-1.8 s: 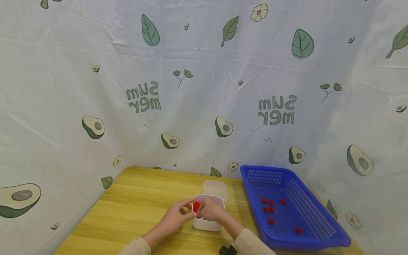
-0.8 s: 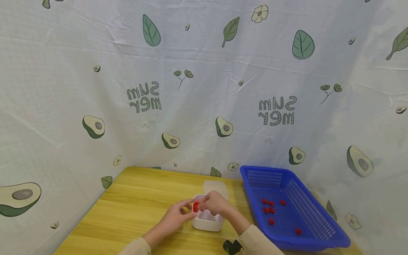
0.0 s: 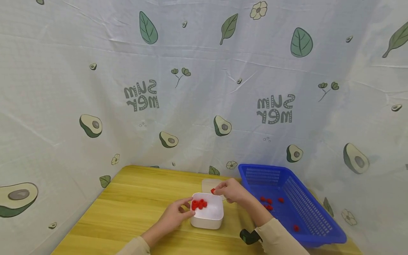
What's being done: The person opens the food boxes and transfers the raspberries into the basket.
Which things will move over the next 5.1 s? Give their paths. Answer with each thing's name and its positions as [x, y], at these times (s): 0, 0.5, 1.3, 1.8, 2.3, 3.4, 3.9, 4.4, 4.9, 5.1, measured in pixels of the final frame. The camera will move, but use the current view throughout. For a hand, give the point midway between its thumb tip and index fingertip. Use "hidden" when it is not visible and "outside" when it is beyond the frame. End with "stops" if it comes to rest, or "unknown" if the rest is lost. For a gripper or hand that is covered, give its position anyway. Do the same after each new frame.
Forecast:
red raspberry: [213, 191] [231, 184] [254, 182] [263, 190] [264, 194] [261, 202] stops
right hand: [221, 195] [240, 187] [262, 186] [272, 195] [278, 196] [263, 186] [246, 181] [228, 189] [216, 198] [213, 200]

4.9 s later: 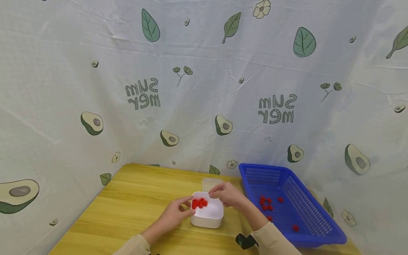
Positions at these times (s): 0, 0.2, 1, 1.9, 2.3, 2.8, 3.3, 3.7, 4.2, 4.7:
right hand: [217, 197] [213, 199] [205, 209] [203, 213] [201, 212] [201, 212] [201, 212] [201, 213] [202, 214] [204, 208]

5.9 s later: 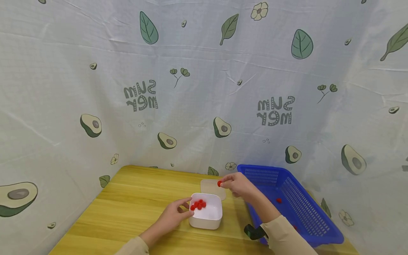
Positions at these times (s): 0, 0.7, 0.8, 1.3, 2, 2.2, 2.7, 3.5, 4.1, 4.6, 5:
red raspberry: [219, 183] [240, 178] [244, 178] [258, 180] [270, 190] [272, 192] [278, 209] stops
right hand: [227, 186] [249, 181] [252, 181] [266, 183] [280, 194] [283, 197] [288, 198] [257, 186] [236, 186] [223, 193] [215, 201]

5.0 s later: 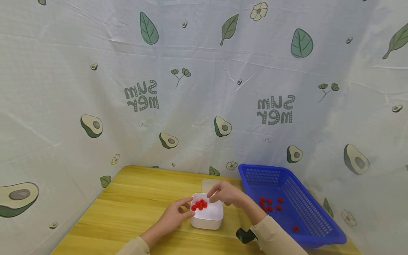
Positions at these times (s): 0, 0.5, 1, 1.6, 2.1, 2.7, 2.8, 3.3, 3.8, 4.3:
right hand: [215, 201] [209, 211] [206, 220] [204, 220] [203, 220] [202, 219] [202, 219] [201, 218] [202, 217] [204, 212]

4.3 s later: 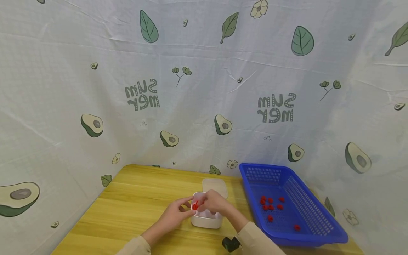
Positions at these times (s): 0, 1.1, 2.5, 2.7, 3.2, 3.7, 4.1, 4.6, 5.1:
red raspberry: hidden [222, 186] [266, 191] [268, 193] [265, 201] stops
right hand: [205, 211] [231, 191] [276, 196] [279, 198] [279, 199] [262, 189] [250, 185] [237, 184] [224, 190]

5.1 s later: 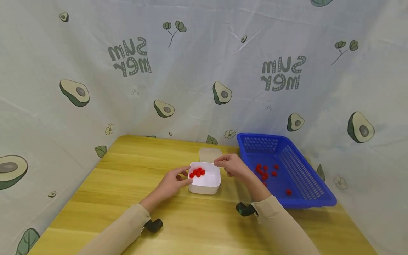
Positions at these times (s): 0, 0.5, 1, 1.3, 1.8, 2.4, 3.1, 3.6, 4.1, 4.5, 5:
right hand: [221, 164] [212, 169] [209, 172] [210, 174] [210, 177] [209, 177] [207, 178] [207, 178] [207, 178] [209, 176] [214, 167]

